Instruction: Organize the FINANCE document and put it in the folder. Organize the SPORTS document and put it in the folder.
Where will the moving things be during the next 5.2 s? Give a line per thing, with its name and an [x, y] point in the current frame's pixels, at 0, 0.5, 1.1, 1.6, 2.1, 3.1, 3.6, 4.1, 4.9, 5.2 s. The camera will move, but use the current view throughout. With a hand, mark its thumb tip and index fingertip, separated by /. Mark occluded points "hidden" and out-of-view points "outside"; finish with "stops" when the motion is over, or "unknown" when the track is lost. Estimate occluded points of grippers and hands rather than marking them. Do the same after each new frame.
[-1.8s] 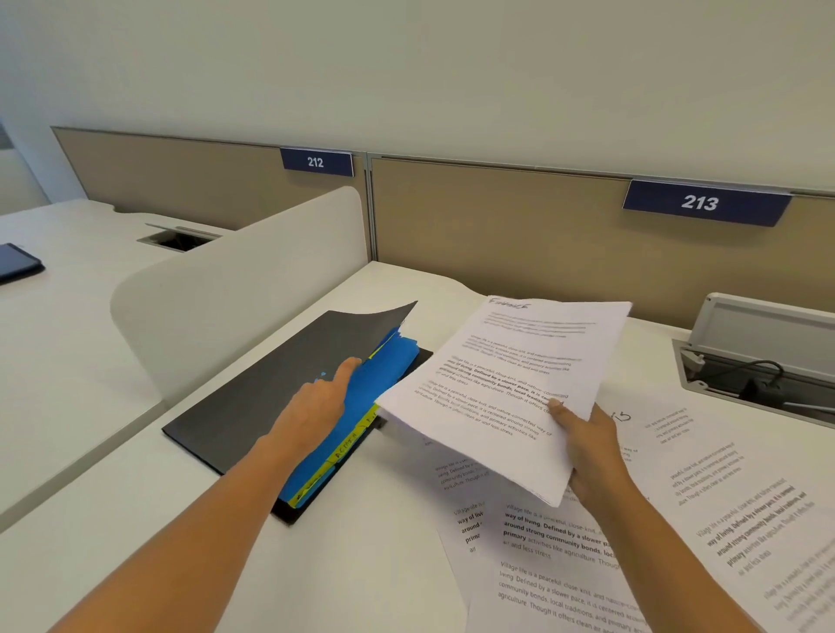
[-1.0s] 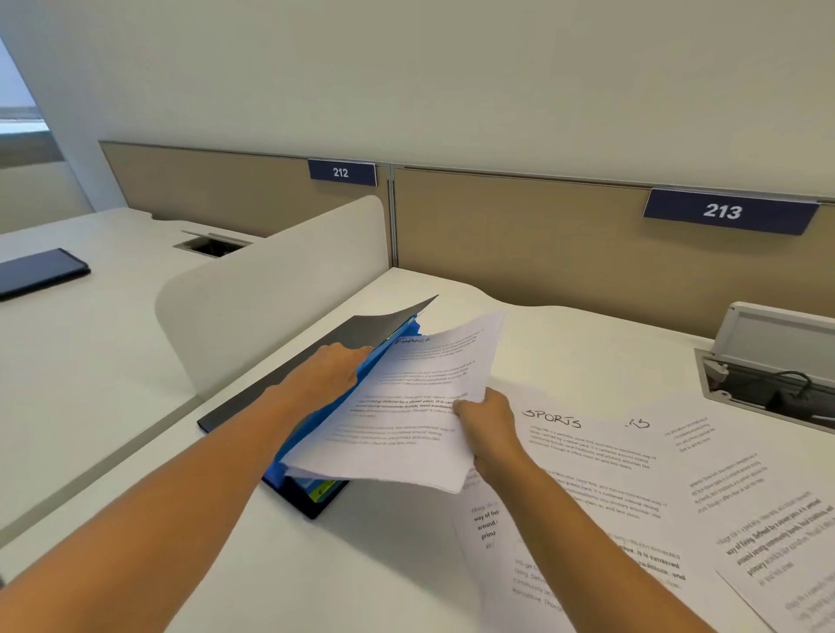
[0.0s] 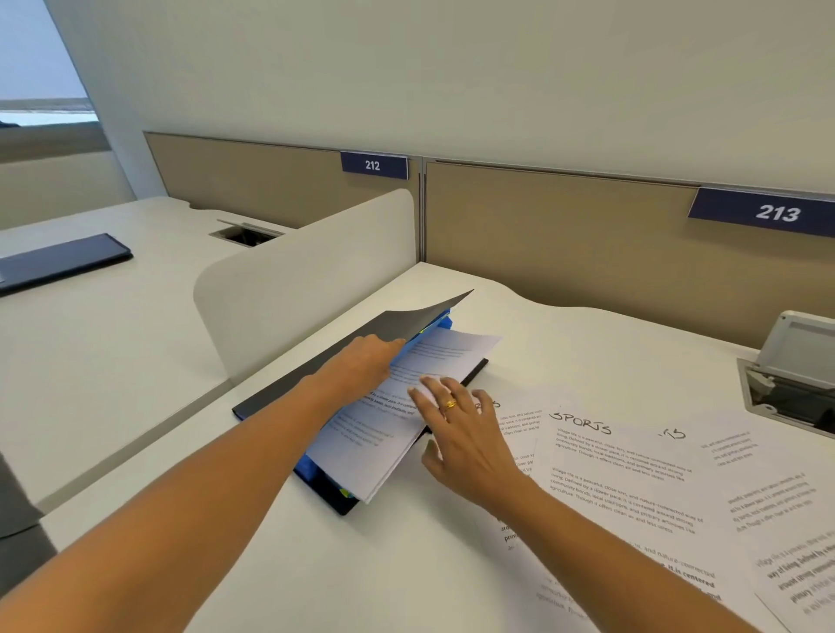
printed FINANCE document: [391, 411] [387, 402] [419, 390] hidden hidden hidden hidden hidden hidden hidden
printed SPORTS page stack: [613, 522] [613, 522] [613, 522] [613, 522] [693, 572] outside outside outside outside outside
printed SPORTS sheet: [770, 516] [770, 516] [770, 516] [770, 516] [770, 516] [770, 516] [770, 516] [770, 516] outside outside
left hand: [386, 356]/[402, 336] [384, 355]/[405, 328] [388, 385]/[413, 350] [390, 421]/[404, 383] [395, 411]/[396, 394] [506, 515]/[505, 474] [535, 521]/[477, 477] [524, 487]/[472, 464] [455, 475]/[437, 454] [459, 478]/[443, 455]
right hand: [425, 446]/[417, 393] [402, 407]/[383, 382] [412, 413]/[402, 392] [447, 435]/[426, 414] [490, 465]/[501, 429] [604, 559]/[621, 508] [593, 576]/[618, 516] [585, 568]/[611, 508] [655, 534]/[653, 499] [695, 553]/[696, 526]

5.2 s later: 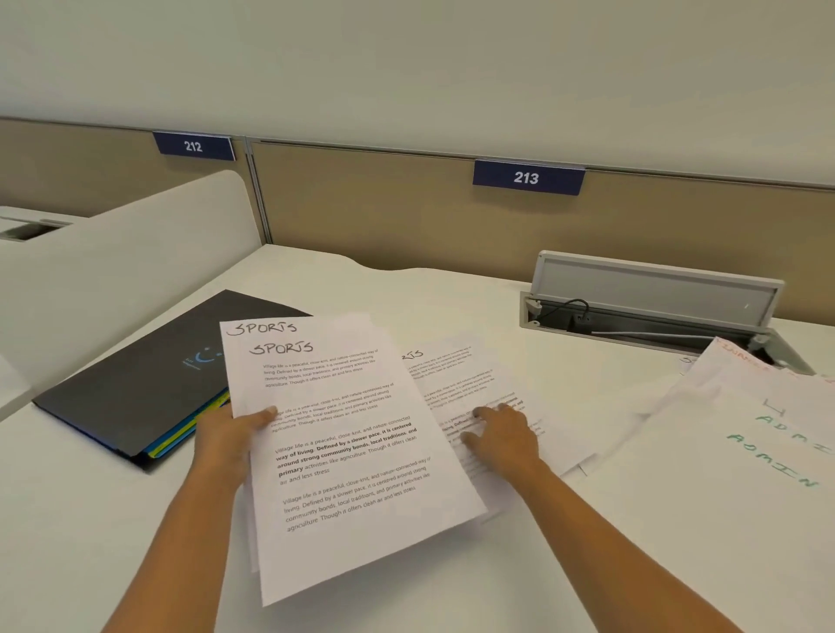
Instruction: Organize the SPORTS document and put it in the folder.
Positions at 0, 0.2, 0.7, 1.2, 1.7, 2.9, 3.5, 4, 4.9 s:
printed SPORTS page stack: [346, 446] [383, 452] [442, 461] [445, 452] [484, 337] [484, 368] [494, 383] stops
white ADMIN envelope: [718, 522] [718, 522] [718, 522] [718, 522] [718, 522] [795, 566] outside outside outside
white ADMIN envelope: [787, 428] [787, 428] [787, 428] [787, 428] [787, 428] [787, 428] [816, 456] outside outside
white HR sheet: [757, 398] [757, 398] [757, 398] [757, 398] [757, 398] [757, 398] [757, 398] [750, 433] [805, 467]
left hand: [279, 416]/[269, 403] [321, 419]/[312, 406] [393, 421]/[365, 404] [409, 405]/[382, 382] [450, 347]/[448, 334] [458, 373]/[451, 365] [469, 389]/[463, 381] stops
right hand: [466, 427]/[474, 411] [479, 407]/[475, 426] [473, 438]/[511, 409] [491, 429]/[501, 418] [551, 368]/[560, 360] [591, 470]/[592, 457] [664, 464]/[675, 447] [692, 477]/[705, 490] [671, 512]/[697, 485]

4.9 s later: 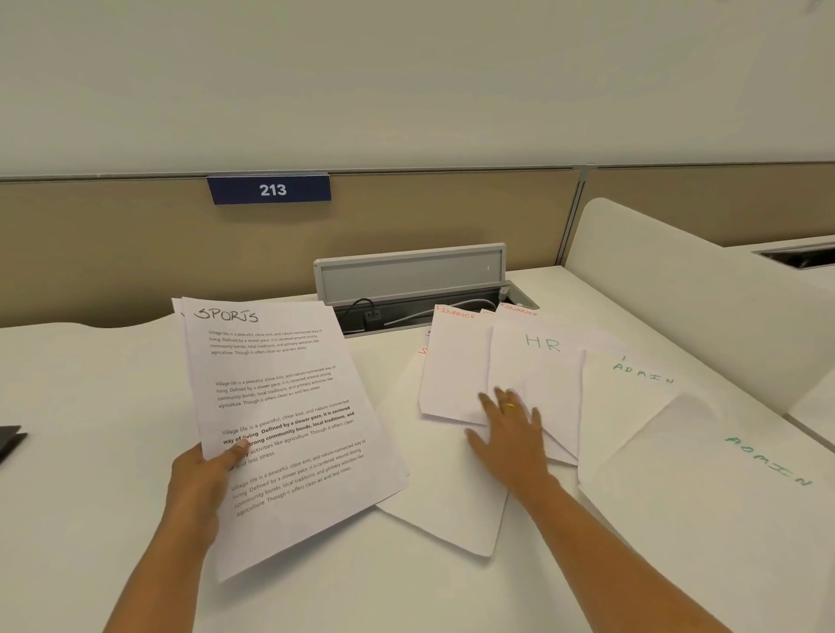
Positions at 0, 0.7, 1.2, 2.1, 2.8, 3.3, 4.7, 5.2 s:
printed SPORTS page stack: [287, 420] [246, 417] [246, 420] [304, 356] [303, 362] [308, 360] [258, 414] [313, 405]
printed SPORTS sheet: hidden [441, 342] [441, 342] [443, 331] [440, 330] [439, 285] [387, 406] [320, 391]
sheet with red FINANCE heading: [459, 365] [394, 380] [385, 381] stops
envelope with red SPORTS heading: [444, 476] [444, 476] [416, 482] [407, 524] stops
left hand: [249, 442]/[245, 433] [212, 439]/[206, 430] [214, 441]/[207, 434] [265, 371]/[266, 358] [264, 377]/[267, 364] [261, 378]/[263, 363] [253, 426]/[257, 412] [213, 402]/[250, 400]
right hand: [470, 464]/[483, 430] [388, 458]/[375, 435] [412, 427]/[428, 412] [415, 346]/[422, 339] [421, 340]/[433, 332] [417, 270]/[430, 255] [408, 362]/[421, 363] [359, 366]/[369, 368]

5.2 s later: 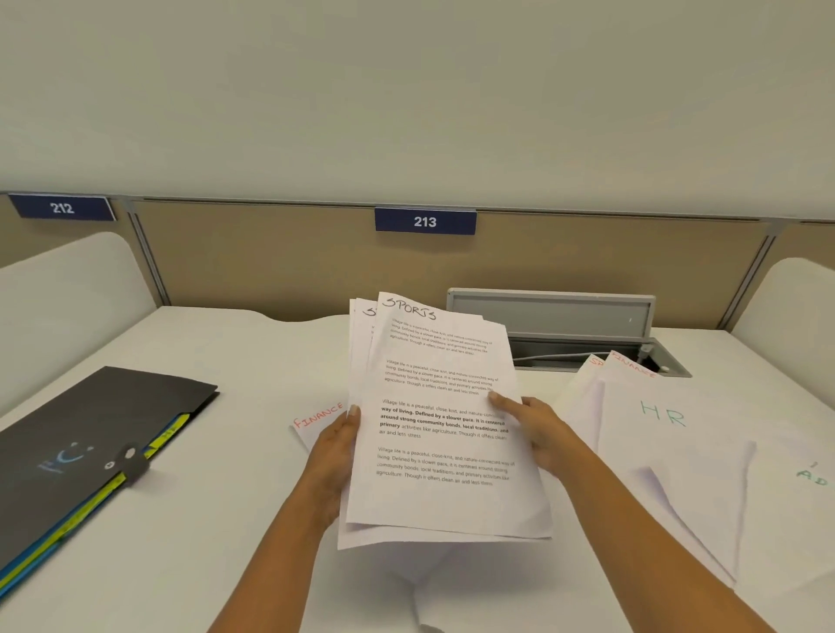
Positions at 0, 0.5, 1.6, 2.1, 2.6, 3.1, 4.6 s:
black expanding folder: [81, 450] [81, 450] [81, 450] [81, 450] [81, 450] [81, 450] [101, 464]
printed SPORTS page stack: [437, 428] [392, 431] [329, 436] [324, 441] [292, 498] [269, 491] [237, 485]
printed SPORTS sheet: [450, 418] [393, 431] [318, 446] [313, 450] [277, 508] [253, 498] [217, 489]
left hand: [358, 405]/[386, 411] [329, 436]/[337, 417] [276, 458]/[274, 446] [267, 469]/[271, 464] [220, 475]/[224, 471] [90, 435]/[92, 432] [31, 573]/[38, 507]
right hand: [484, 400]/[491, 404] [447, 421]/[445, 402] [373, 468]/[376, 436] [359, 488]/[365, 456] [342, 482]/[330, 481] [315, 474]/[306, 475] [272, 477]/[271, 473]

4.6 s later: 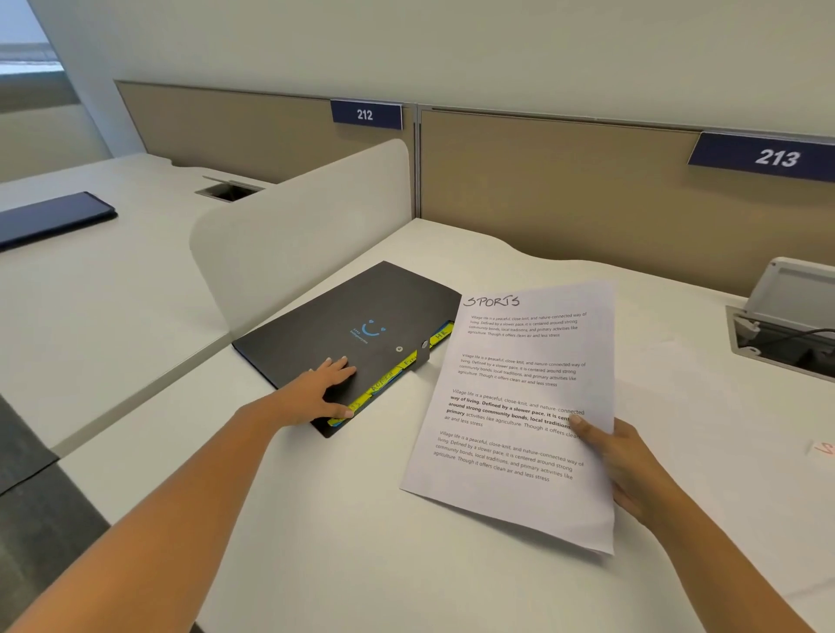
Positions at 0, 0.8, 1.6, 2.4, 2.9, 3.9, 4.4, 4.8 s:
black expanding folder: [350, 339] [349, 340] [350, 336] [353, 333] [357, 332] [361, 315] stops
printed SPORTS page stack: [519, 407] [520, 405] [521, 401] [524, 402] [528, 390] [419, 342] [413, 337] [408, 345]
printed SPORTS sheet: [519, 407] [520, 405] [521, 401] [524, 402] [528, 390] [419, 342] [413, 337] [408, 345]
left hand: [352, 411]/[354, 362] [358, 377]/[353, 372] [354, 377]/[354, 368] [348, 385]/[394, 353] [338, 369]/[386, 325] [339, 351]/[359, 317] [354, 321]/[366, 297] [346, 317]/[360, 295]
right hand: [563, 415]/[552, 409] [565, 414]/[555, 410] [566, 410]/[556, 405] [568, 408]/[553, 398] [572, 395]/[560, 384] [455, 351]/[446, 334] [401, 350]/[396, 336] [454, 393]/[447, 336]

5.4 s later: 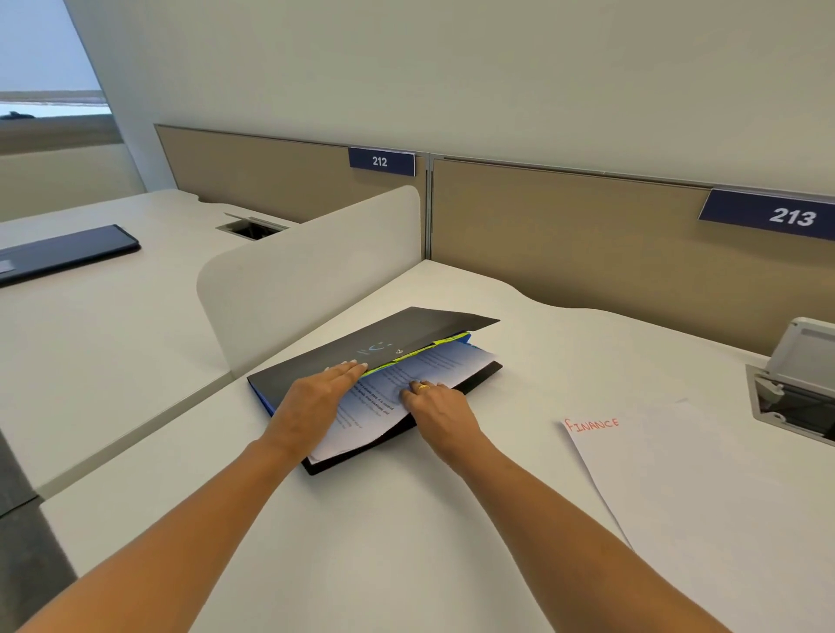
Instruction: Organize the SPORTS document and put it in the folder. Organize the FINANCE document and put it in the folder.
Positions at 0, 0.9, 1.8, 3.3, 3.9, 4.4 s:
black expanding folder: [365, 369] [370, 372] [359, 371] [454, 391] stops
printed SPORTS page stack: [391, 398] [401, 378] hidden hidden hidden hidden
printed SPORTS sheet: [391, 398] [401, 378] hidden hidden hidden hidden
sheet with red FINANCE heading: [705, 509] [705, 509] [705, 509] outside outside outside
left hand: [318, 409]/[354, 370] [342, 419]/[363, 377] [366, 419]/[381, 374] [616, 537]/[580, 479] [592, 510]/[578, 478] [641, 530]/[613, 489]
right hand: [421, 394]/[407, 384] [415, 387]/[423, 372] [443, 414]/[446, 390] [720, 620]/[735, 575] outside outside

